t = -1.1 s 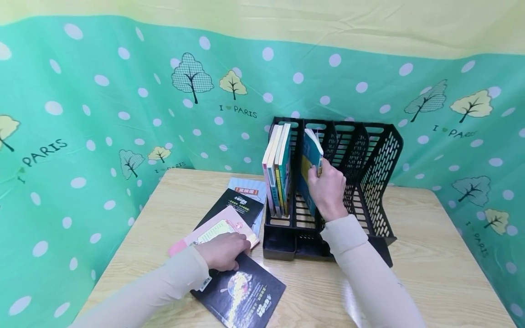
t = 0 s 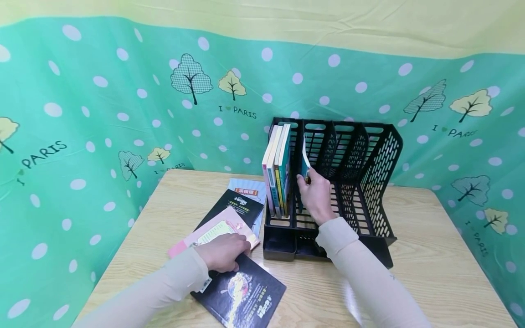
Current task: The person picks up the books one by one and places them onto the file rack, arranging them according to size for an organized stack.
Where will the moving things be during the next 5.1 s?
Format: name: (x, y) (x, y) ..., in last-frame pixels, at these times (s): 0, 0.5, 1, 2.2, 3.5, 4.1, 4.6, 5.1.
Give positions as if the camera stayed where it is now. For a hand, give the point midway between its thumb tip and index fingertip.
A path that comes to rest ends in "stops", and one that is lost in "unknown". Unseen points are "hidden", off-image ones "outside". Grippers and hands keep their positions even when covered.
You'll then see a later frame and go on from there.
black book with round cover picture: (240, 290) (240, 290) (240, 290) (241, 290) (276, 284) (289, 259) (292, 236) (293, 234)
left hand: (237, 266) (237, 266) (237, 265) (241, 259) (253, 252) (253, 237) (252, 229) (254, 230)
right hand: (297, 175) (298, 176) (298, 173) (308, 195) (328, 211) (337, 216) (343, 220) (322, 229)

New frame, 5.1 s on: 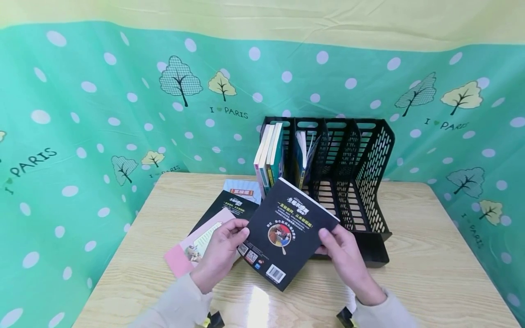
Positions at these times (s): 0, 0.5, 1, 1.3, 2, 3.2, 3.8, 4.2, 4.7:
black book with round cover picture: (285, 233) (285, 237) (285, 243) (292, 241) (315, 231) (345, 205) (341, 184) (334, 174) (319, 164)
left hand: (247, 231) (248, 233) (247, 238) (239, 240) (220, 232) (195, 241) (188, 245) (185, 246) (185, 248)
right hand: (314, 227) (301, 235) (299, 243) (306, 242) (332, 231) (359, 208) (350, 186) (341, 173) (323, 160)

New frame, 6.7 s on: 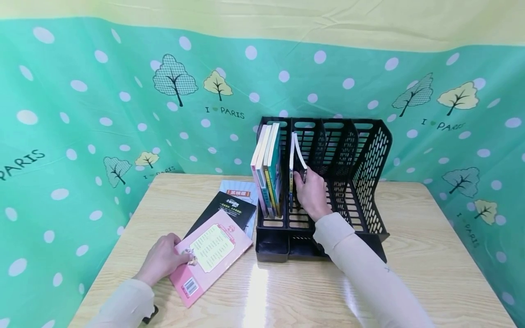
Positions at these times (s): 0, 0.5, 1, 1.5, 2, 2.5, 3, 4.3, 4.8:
black book with round cover picture: (302, 165) (306, 168) (315, 169) hidden hidden hidden hidden hidden hidden
pink book: (208, 253) (208, 253) (208, 253) (208, 255) (208, 255) (208, 257) (208, 255) (245, 245) (263, 250)
left hand: (180, 253) (180, 253) (175, 252) (173, 252) (171, 252) (170, 254) (168, 256) (203, 251) (221, 255)
right hand: (294, 176) (301, 177) (303, 195) (307, 209) (310, 219) (315, 223) (314, 227) (299, 239) (297, 240)

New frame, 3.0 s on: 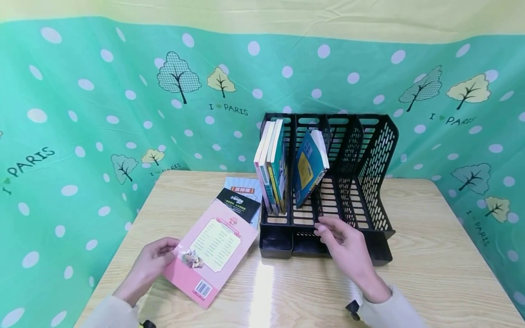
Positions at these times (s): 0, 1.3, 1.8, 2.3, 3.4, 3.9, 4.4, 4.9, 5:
pink book: (212, 251) (248, 242) (266, 247) (274, 247) (279, 253) (289, 249) (304, 241) (319, 232) (322, 231)
left hand: (173, 251) (207, 247) (225, 251) (232, 253) (239, 258) (239, 262) (224, 254) (210, 242) (209, 241)
right hand: (317, 224) (302, 236) (300, 236) (303, 237) (300, 245) (310, 245) (326, 241) (345, 234) (349, 233)

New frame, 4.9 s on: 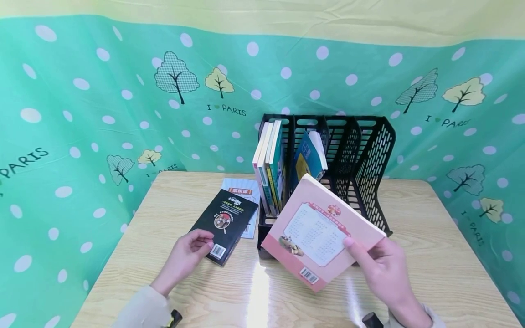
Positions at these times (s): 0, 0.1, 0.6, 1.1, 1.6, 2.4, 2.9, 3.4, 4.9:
pink book: (318, 233) (322, 232) (344, 222) (361, 219) (374, 210) (369, 187) (354, 174) (341, 168) (332, 167)
left hand: (208, 244) (207, 242) (203, 237) (200, 235) (198, 233) (197, 232) (196, 232) stops
right hand: (345, 235) (349, 234) (372, 224) (389, 222) (402, 213) (386, 193) (367, 171) (349, 164) (332, 172)

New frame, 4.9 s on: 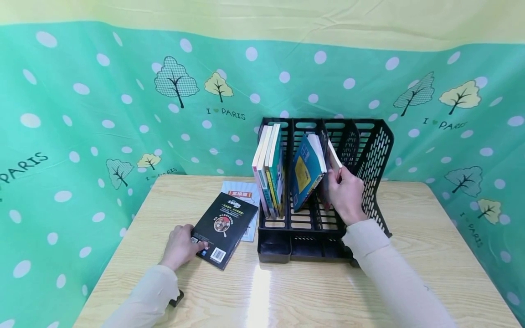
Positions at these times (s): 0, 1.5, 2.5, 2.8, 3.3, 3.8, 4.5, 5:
left hand: (193, 238) (192, 238) (193, 239) (192, 237) (187, 235) (187, 239) (186, 243) (181, 245)
right hand: (331, 174) (324, 183) (327, 197) (326, 201) (324, 206) (321, 211) (316, 213) (314, 213)

